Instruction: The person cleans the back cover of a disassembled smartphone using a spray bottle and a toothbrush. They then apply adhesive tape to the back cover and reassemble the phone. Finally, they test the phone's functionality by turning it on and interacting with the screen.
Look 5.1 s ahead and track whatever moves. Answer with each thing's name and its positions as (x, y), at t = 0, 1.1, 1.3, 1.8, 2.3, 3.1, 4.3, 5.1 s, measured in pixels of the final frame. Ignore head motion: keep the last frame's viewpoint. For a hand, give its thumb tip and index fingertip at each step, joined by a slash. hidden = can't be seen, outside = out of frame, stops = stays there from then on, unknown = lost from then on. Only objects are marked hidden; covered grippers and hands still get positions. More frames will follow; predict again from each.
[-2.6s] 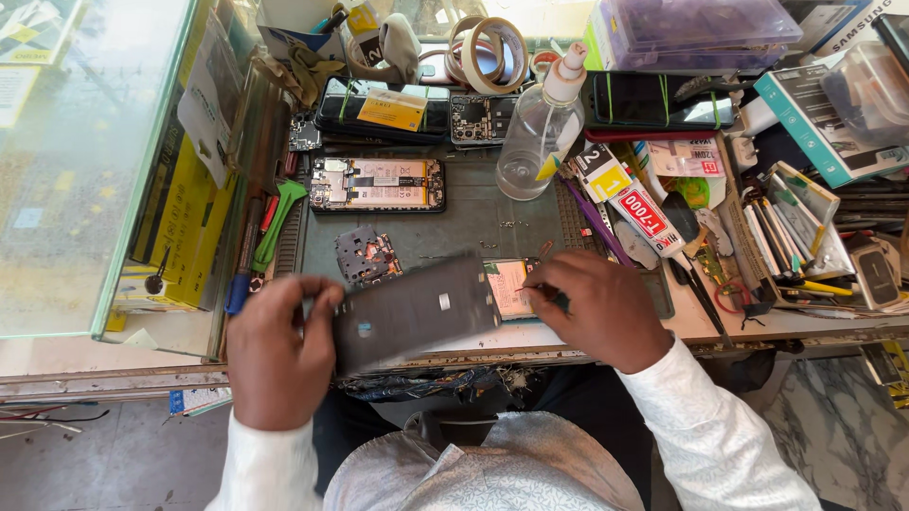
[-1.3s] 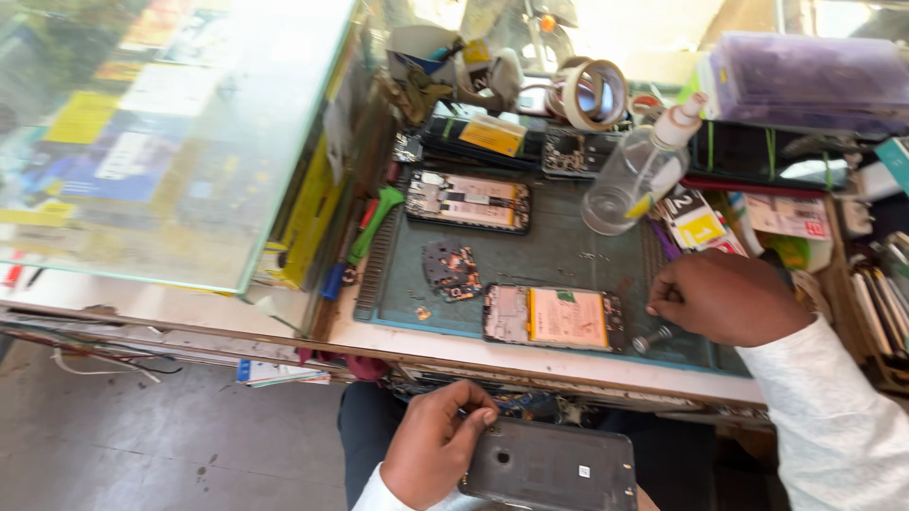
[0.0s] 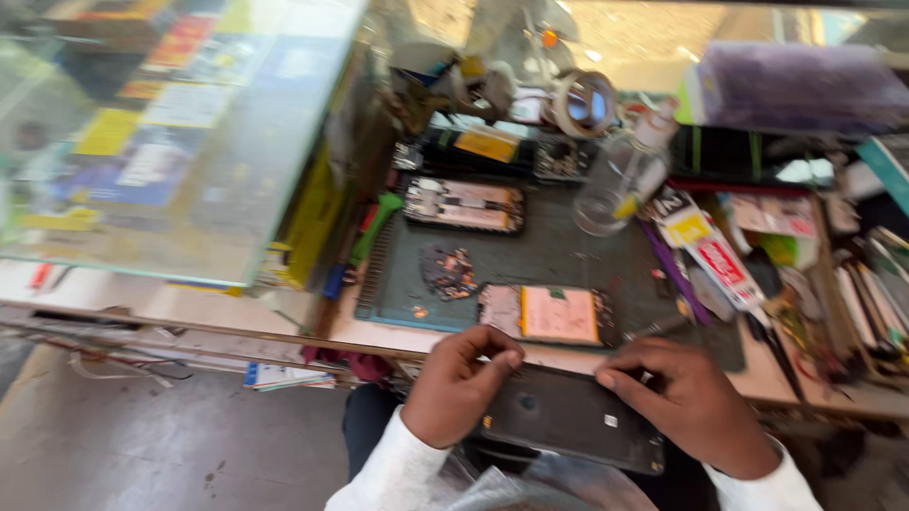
black phone back cover: (571, 416) (561, 391) stops
left hand: (517, 358)/(517, 360) (514, 415)/(515, 324) (521, 419)/(523, 325) (528, 424)/(531, 330) (531, 428)/(532, 332) (534, 423)/(534, 332) (533, 415)/(531, 333) (538, 411)/(532, 334)
right hand: (605, 379)/(608, 382) (601, 369)/(598, 352) (596, 368)/(585, 341) (585, 367)/(578, 344) (583, 371)/(578, 351) (591, 371)/(589, 356) (592, 375)/(589, 362) (592, 378)/(585, 364)

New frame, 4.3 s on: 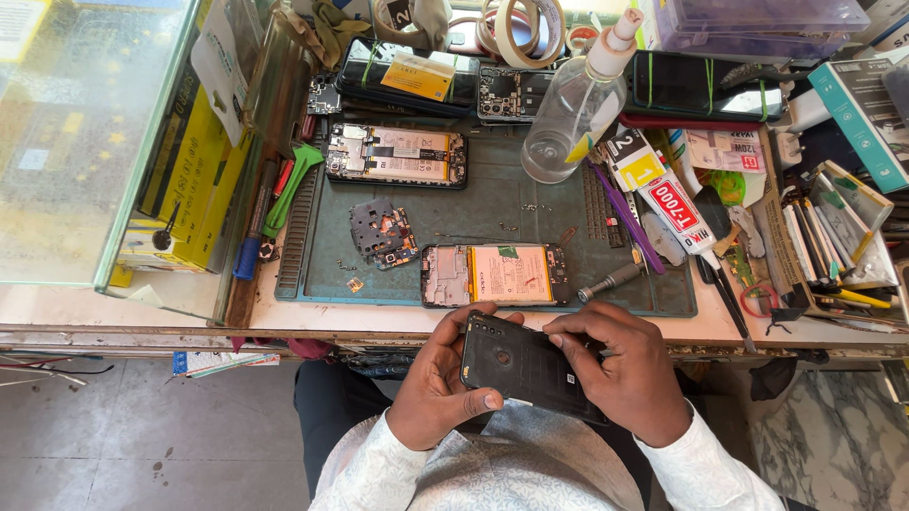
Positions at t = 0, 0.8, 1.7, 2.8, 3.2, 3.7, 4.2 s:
black phone back cover: (528, 366) (528, 367) (530, 373) (495, 348) (413, 297) (443, 329) (478, 341)
left hand: (502, 403)/(491, 305) (507, 397)/(492, 306) (514, 401)/(497, 315) (465, 400)/(431, 296) (378, 352)/(334, 253) (396, 362)/(375, 273) (450, 373)/(421, 280)
right hand: (560, 342)/(555, 328) (560, 344)/(551, 330) (563, 345)/(555, 334) (642, 258)/(635, 239) (628, 257)/(619, 244) (549, 283)/(552, 275) (536, 296)/(538, 284)

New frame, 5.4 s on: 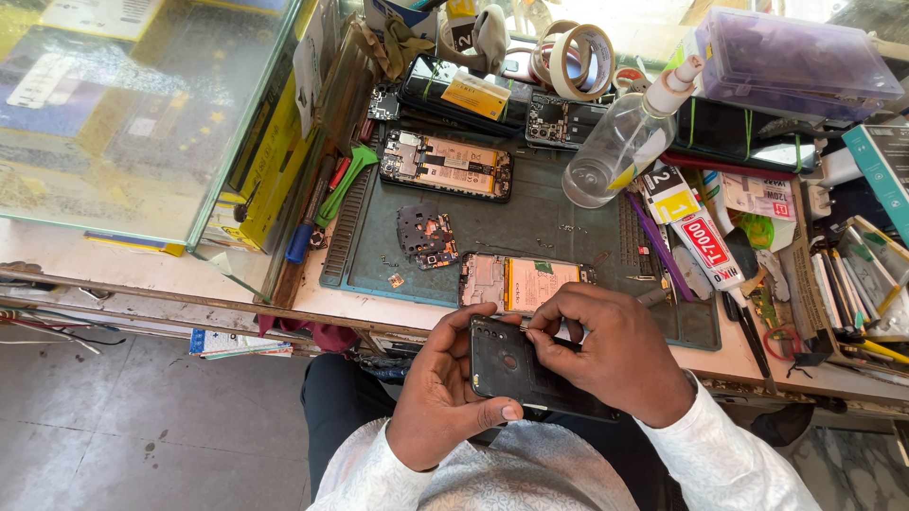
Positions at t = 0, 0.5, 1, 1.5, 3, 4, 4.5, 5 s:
black phone back cover: (528, 373) (530, 372) (560, 380) (563, 383) (579, 386) (575, 382) (578, 377) (583, 388)
left hand: (517, 412)/(491, 305) (525, 425)/(498, 311) (553, 439)/(531, 315) (560, 444)/(538, 317) (559, 436)/(544, 319) (568, 333)/(563, 327) (566, 336)/(560, 329) (569, 345)/(559, 335)
right hand: (533, 341)/(540, 328) (538, 338)/(545, 325) (565, 346)/(568, 324) (575, 348)/(575, 328) (582, 352)/(582, 329) (587, 345)/(590, 325) (592, 335)/(606, 320) (587, 350)/(596, 333)

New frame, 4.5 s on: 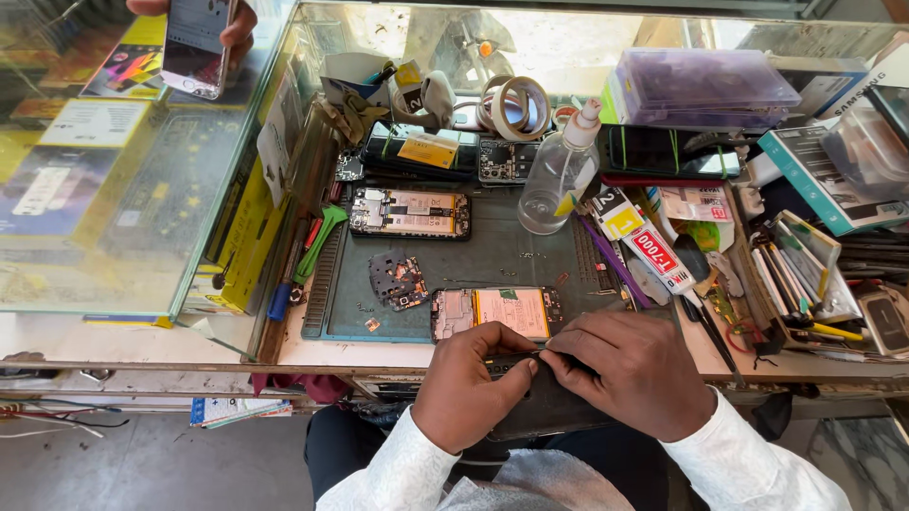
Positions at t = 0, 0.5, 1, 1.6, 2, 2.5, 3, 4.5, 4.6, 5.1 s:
black phone back cover: (543, 405) (543, 409) (545, 397) (529, 361) (521, 336) (505, 325) (514, 327) (596, 298) stops
gold smartphone with cracked screen: (199, 35) (199, 35) (199, 35) (199, 35) (199, 35) (199, 35) (210, 17) (506, 281) (513, 282) (533, 276)
left hand: (529, 366)/(524, 360) (529, 374)/(520, 366) (527, 376)/(517, 372) (497, 329)/(487, 301) (483, 343)/(468, 301) (435, 269)/(398, 241) (259, 84)/(137, 35) (479, 279)/(529, 271) (503, 291)/(528, 273) (521, 293)/(525, 272)
right hand: (550, 363)/(561, 347) (546, 377)/(553, 360) (549, 377)/(557, 359) (532, 333)/(539, 319) (523, 309)/(529, 295) (515, 296)/(522, 288) (537, 299)/(537, 283) (546, 391)/(567, 344) (536, 387)/(564, 336) (571, 360)/(581, 328)

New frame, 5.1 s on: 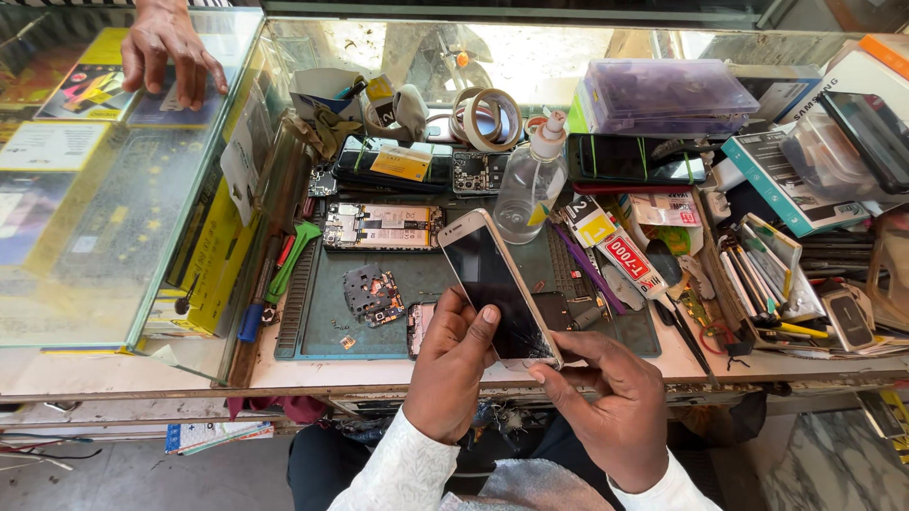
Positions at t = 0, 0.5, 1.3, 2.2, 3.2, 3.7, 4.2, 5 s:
gold smartphone with cracked screen: (497, 292) (500, 296) (505, 313) (520, 323) (528, 331) (537, 330) (547, 321) (557, 326)
left hand: (491, 308)/(496, 287) (492, 309)/(487, 285) (509, 332)/(500, 285) (519, 338)/(518, 296) (552, 347)/(526, 292) (527, 329)/(536, 301) (519, 332)/(535, 288) (524, 339)/(527, 289)
right hand: (543, 373)/(552, 340) (571, 363)/(556, 325) (529, 377)/(551, 306) (554, 364)/(565, 318) (561, 375)/(574, 332) (573, 367)/(586, 321) (537, 410)/(574, 299) (549, 408)/(598, 298)

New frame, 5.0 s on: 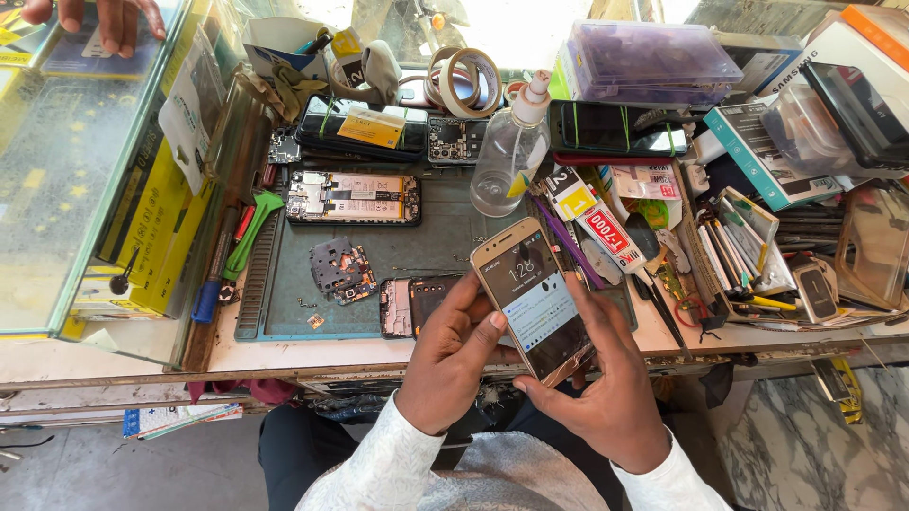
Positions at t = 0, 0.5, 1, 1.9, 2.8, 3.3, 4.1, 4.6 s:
gold smartphone with cracked screen: (533, 302) (549, 324) (554, 335) (533, 313) (524, 313) (521, 309) (501, 322) (506, 318)
left hand: (498, 317)/(500, 265) (540, 334)/(501, 241) (538, 328)/(505, 246) (492, 309)/(502, 263) (477, 298)/(485, 257) (471, 299)/(478, 261) (452, 269)/(475, 264) (484, 310)/(485, 256)
right hand: (523, 386)/(573, 272) (596, 388)/(541, 327) (623, 390)/(534, 341) (512, 417)/(570, 287) (508, 415)/(565, 285) (503, 413)/(563, 280) (512, 417)/(547, 300) (515, 404)/(553, 296)

